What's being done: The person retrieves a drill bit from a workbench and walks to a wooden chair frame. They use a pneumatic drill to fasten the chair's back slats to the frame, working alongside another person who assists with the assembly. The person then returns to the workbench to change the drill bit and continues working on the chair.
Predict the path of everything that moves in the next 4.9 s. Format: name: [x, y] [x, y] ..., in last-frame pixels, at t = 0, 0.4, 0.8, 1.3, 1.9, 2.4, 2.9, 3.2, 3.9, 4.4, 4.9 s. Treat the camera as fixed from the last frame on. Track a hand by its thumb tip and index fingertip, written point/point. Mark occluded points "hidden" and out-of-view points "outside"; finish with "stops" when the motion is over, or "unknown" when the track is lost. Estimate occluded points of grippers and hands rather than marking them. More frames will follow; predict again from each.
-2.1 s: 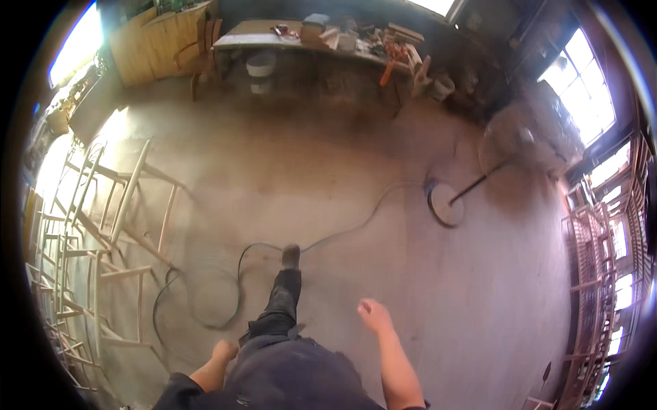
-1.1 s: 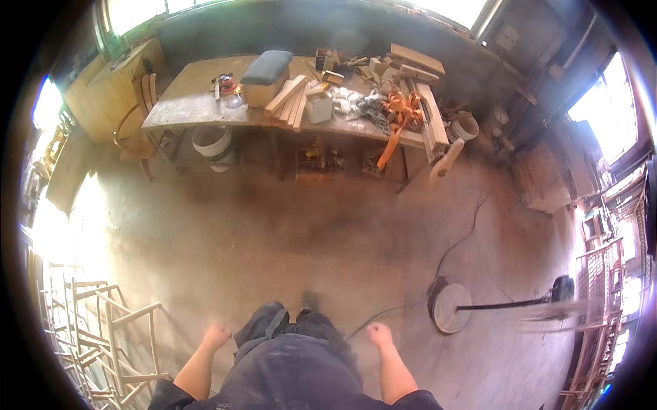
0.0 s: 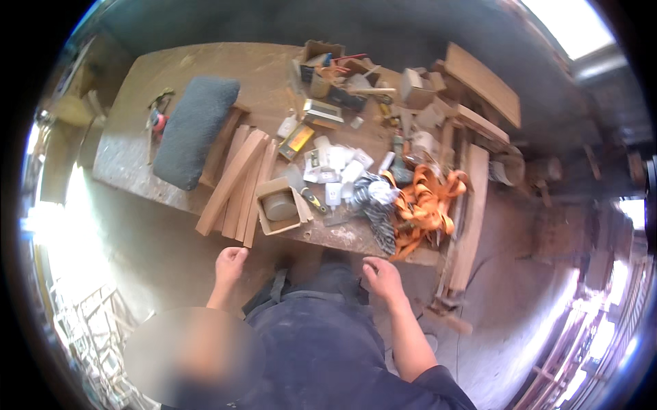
wooden-handled mallet: [370, 91] [370, 91] [370, 91] [370, 91] [340, 80] [334, 79] [336, 83] [334, 82] [330, 79] [332, 79] [336, 77]
left hand: [243, 251]/[242, 255] [274, 219]/[269, 219] [298, 171]/[297, 164] [294, 178]/[293, 178] [326, 124]/[323, 109] [346, 94]/[336, 78] [348, 95]/[338, 81] [346, 94]/[336, 79] [343, 94]/[332, 78] [344, 95]/[334, 79] [337, 115]/[324, 98]
right hand: [366, 267]/[367, 260] [375, 214]/[374, 210] [370, 201]/[369, 195] [381, 99]/[391, 91] [345, 103]/[352, 82] [367, 103]/[368, 103] [368, 97]/[368, 101] [366, 92]/[364, 96] [387, 87]/[384, 77] [376, 93]/[373, 89] [369, 99]/[369, 103]

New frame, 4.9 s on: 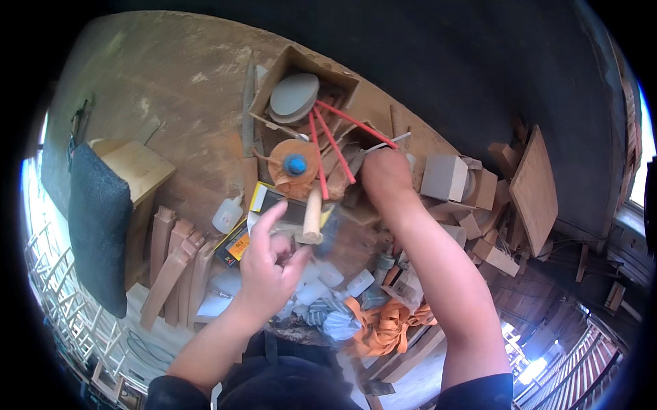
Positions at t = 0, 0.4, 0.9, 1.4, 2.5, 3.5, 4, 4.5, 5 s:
small metal bit or screw: hidden hidden [392, 272] outside outside outside outside outside outside
left hand: [302, 252]/[286, 217] [253, 270]/[250, 253] [262, 281]/[262, 266] outside outside outside outside outside outside
right hand: [374, 169]/[372, 170] [377, 162]/[377, 164] [401, 275]/[392, 264] outside outside outside outside outside outside

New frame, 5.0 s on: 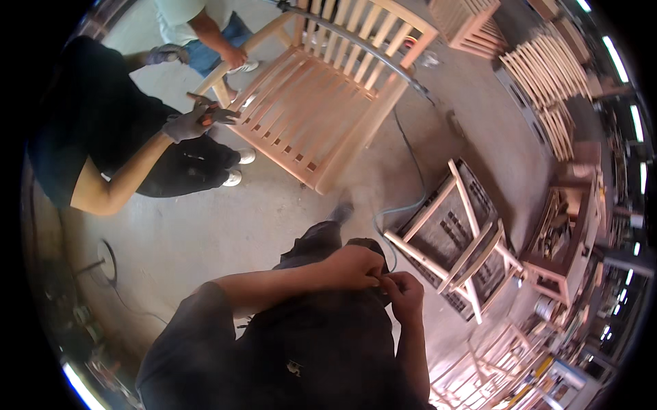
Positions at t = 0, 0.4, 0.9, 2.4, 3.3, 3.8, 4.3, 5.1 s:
yellow and black pneumatic angle drill: hidden hidden hidden [376, 37] [376, 37] [374, 39] [370, 37] [396, 37]
small metal bit or screw: [380, 279] [426, 221] [481, 158] hidden hidden hidden hidden [406, 29]
left hand: [376, 284]/[371, 276] [425, 225]/[418, 222] [485, 157]/[478, 157] [440, 50]/[436, 51] [412, 39]/[412, 46] unknown
right hand: [384, 280]/[383, 279] [429, 227]/[429, 223] [482, 158]/[482, 160] [506, 76]/[506, 79] [446, 20]/[445, 21] [381, 46]/[382, 41] [365, 41]/[363, 42] [406, 37]/[394, 41]

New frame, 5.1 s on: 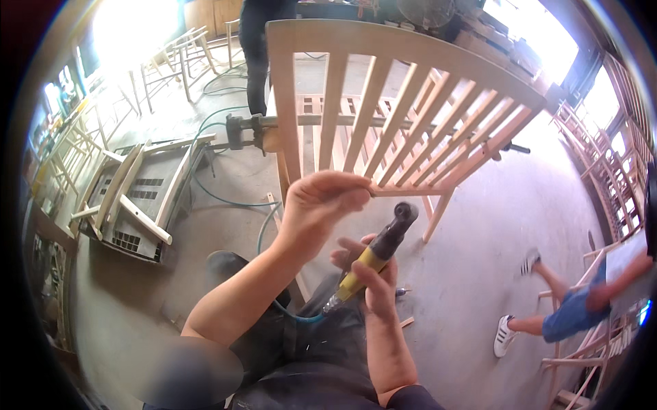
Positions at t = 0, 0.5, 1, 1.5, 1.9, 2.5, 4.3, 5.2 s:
yellow and black pneumatic angle drill: [374, 256] [363, 236] [363, 230] [359, 226] [345, 195] [323, 179] [313, 176] [316, 174]
small metal bit or screw: [372, 191] [363, 194] [354, 193] [355, 187] [328, 159] [308, 147] [301, 144] [301, 145]
left hand: [362, 194]/[366, 182] [351, 198]/[356, 190] [345, 193]/[347, 189] [352, 192]/[352, 183] [327, 161]/[336, 160] [310, 151]/[318, 153] [299, 157]/[304, 153] [296, 151]/[305, 153]
right hand: [359, 264]/[366, 237] [338, 249]/[352, 227] [339, 245]/[355, 222] [335, 242]/[347, 224] [324, 213]/[339, 202] [309, 197]/[326, 181] [299, 195]/[319, 183] [304, 195]/[324, 180]

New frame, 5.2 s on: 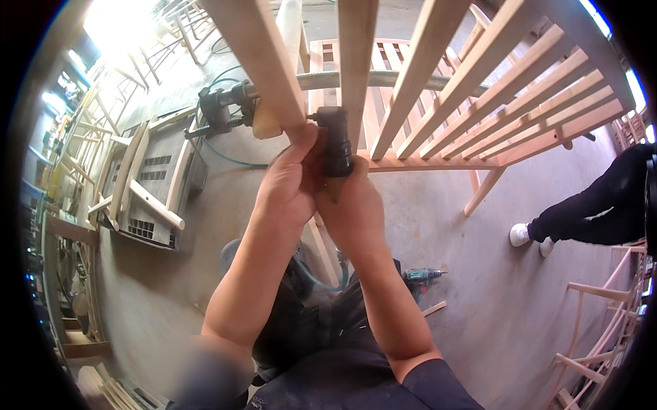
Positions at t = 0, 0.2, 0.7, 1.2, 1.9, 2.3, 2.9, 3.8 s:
yellow and black pneumatic angle drill: [336, 156] [341, 156] [341, 156] [338, 157] [334, 156] [334, 155] [343, 158] [440, 251]
left hand: [303, 128]/[319, 127] [311, 125]/[329, 129] [314, 124]/[330, 126] [310, 130]/[327, 128] [309, 137]/[319, 128] [314, 140]/[323, 127] [320, 141]/[329, 126] [472, 198]/[470, 204]
right hand: [319, 187]/[348, 163] [325, 187]/[352, 161] [325, 187]/[346, 162] [322, 188]/[345, 164] [315, 189]/[343, 167] [317, 190]/[345, 167] [316, 187]/[343, 163] [411, 265]/[464, 240]

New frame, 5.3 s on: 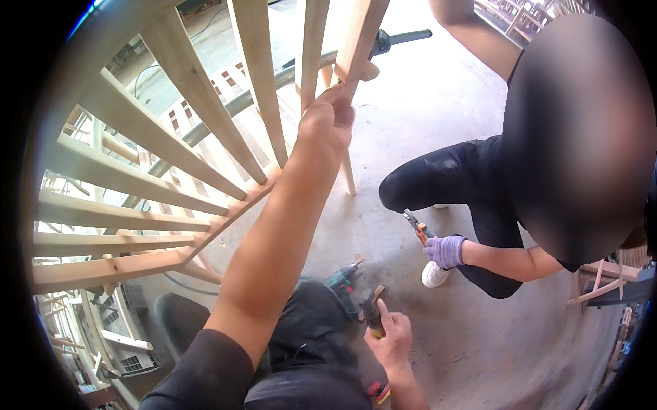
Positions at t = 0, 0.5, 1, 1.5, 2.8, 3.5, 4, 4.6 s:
yellow and black pneumatic angle drill: [373, 316] [367, 338] [368, 337] [368, 337] [374, 337] [392, 324] [362, 386] outside
small metal bit or screw: hidden [334, 79] [335, 80] [335, 80] [336, 82] [326, 224] [320, 381] outside
left hand: [336, 87]/[339, 88] [333, 79]/[330, 80] [330, 84]/[327, 82] [330, 85]/[331, 85] [336, 85]/[333, 86] [328, 267]/[336, 257] [316, 386]/[317, 380] outside
right hand: [374, 329]/[379, 303] [365, 351]/[375, 325] [365, 352]/[377, 326] [364, 352]/[376, 327] [367, 352]/[383, 328] [402, 326]/[392, 289] [377, 393]/[339, 351] outside/[304, 384]

